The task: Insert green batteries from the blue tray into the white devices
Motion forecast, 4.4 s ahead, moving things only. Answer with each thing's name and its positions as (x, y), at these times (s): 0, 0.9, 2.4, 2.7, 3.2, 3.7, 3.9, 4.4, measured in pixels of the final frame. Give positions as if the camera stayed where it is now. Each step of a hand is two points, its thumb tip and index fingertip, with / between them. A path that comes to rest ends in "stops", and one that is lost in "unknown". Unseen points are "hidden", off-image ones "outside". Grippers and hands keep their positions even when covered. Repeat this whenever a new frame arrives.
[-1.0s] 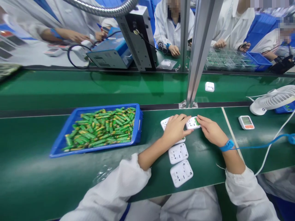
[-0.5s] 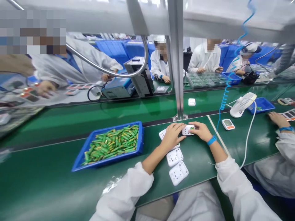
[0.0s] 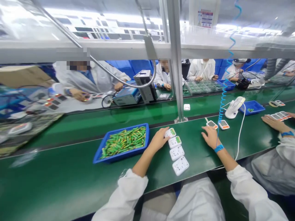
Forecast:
white device with orange-trimmed screen: (212, 125) (221, 122) stops
white device with orange-trimmed screen: (170, 133) (192, 131) (212, 125) stops
white device with orange-trimmed screen: (175, 142) (204, 128) (221, 126) stops
white device with orange-trimmed screen: (177, 152) (177, 152) (177, 152) (177, 152) (177, 152) (172, 150) (171, 145) hidden
white device with orange-trimmed screen: (180, 165) (180, 165) (180, 165) (180, 165) (181, 166) (177, 162) (175, 155) (173, 150)
white device with orange-trimmed screen: (187, 107) (187, 107) hidden (173, 136) (165, 144) (168, 139) (167, 135) hidden
left hand: (168, 137)/(169, 128) (189, 136)/(193, 133) unknown
right hand: (201, 132)/(199, 128) (202, 133)/(201, 130) (196, 137)/(193, 139) (196, 136)/(194, 138) (183, 172)/(177, 160) (178, 166)/(173, 157) (176, 159)/(172, 150) (143, 135)/(142, 135)

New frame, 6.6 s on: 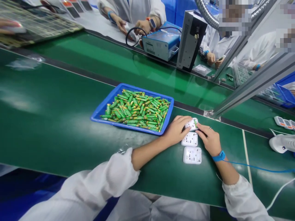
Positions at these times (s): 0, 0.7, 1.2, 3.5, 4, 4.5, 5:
green battery: hidden hidden hidden hidden hidden (183, 117) (195, 140)
right hand: (197, 131)/(194, 126) (187, 118)/(184, 114) (162, 107)/(162, 109) (152, 108)/(151, 106) (159, 110)/(155, 108) (181, 120)/(180, 117) (197, 143)/(194, 142)

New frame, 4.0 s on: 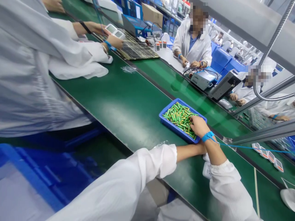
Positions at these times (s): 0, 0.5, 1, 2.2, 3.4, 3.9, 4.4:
green battery: hidden (216, 135) (215, 158) stops
green battery: hidden hidden hidden (225, 157) (220, 161) (216, 161) (217, 158)
right hand: (192, 124)/(189, 122) (213, 137)/(212, 135) (216, 161)/(214, 160) (222, 159)/(220, 153) (219, 160)/(216, 160) (214, 161)/(213, 161) (218, 158)/(215, 158)

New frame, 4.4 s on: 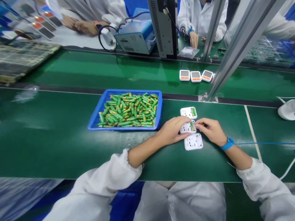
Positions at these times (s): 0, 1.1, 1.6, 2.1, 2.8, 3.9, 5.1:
green battery: hidden hidden (143, 122) (161, 137) (199, 143) stops
right hand: (195, 125)/(194, 126) (169, 123)/(164, 123) (147, 122)/(146, 125) (165, 137)/(164, 132) (201, 143)/(199, 139) (206, 144)/(201, 142) (203, 148)/(204, 132)

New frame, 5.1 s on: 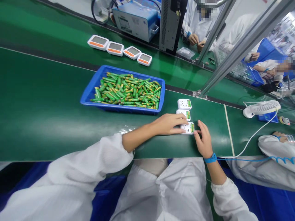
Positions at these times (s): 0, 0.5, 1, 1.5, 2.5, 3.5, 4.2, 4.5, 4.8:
white device with orange-trimmed screen: (183, 115) (181, 116) (179, 131) (212, 127) (239, 128) stops
white device with orange-trimmed screen: (187, 128) (187, 130) (209, 126) (217, 126) (245, 128) stops
white device with orange-trimmed screen: (184, 104) (184, 104) (184, 104) (184, 104) (181, 106) (225, 129) (233, 128) stops
left hand: (183, 131)/(186, 126) (180, 120)/(181, 113) (175, 135)/(181, 132) (210, 136)/(214, 134) (178, 107)/(179, 101) (217, 134)/(223, 128) (211, 125)/(213, 119) (198, 107)/(197, 104) (185, 95)/(189, 91)
right hand: (194, 132)/(195, 121) (183, 134)/(190, 128) (214, 131)/(215, 123) (227, 135)/(223, 130) (221, 144)/(217, 141) (220, 145)/(217, 142) (223, 144)/(219, 142) (213, 126)/(219, 115) (185, 98)/(188, 90)

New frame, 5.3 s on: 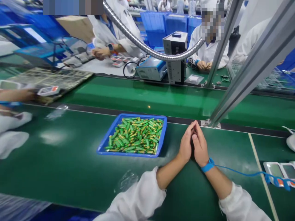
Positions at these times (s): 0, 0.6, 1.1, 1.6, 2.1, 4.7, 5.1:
white device with orange-trimmed screen: hidden hidden hidden hidden hidden (249, 105) (234, 131)
left hand: (189, 131)/(195, 123) (189, 129)/(194, 122) (188, 129)/(194, 123) (189, 129)/(193, 124) (189, 129)/(193, 124) (201, 135)/(206, 138) (205, 139)/(210, 137)
right hand: (193, 136)/(195, 122) (191, 133)/(194, 121) (192, 133)/(194, 122) (192, 133)/(194, 122) (192, 133)/(194, 122) (241, 100)/(248, 100) (227, 130)/(235, 118)

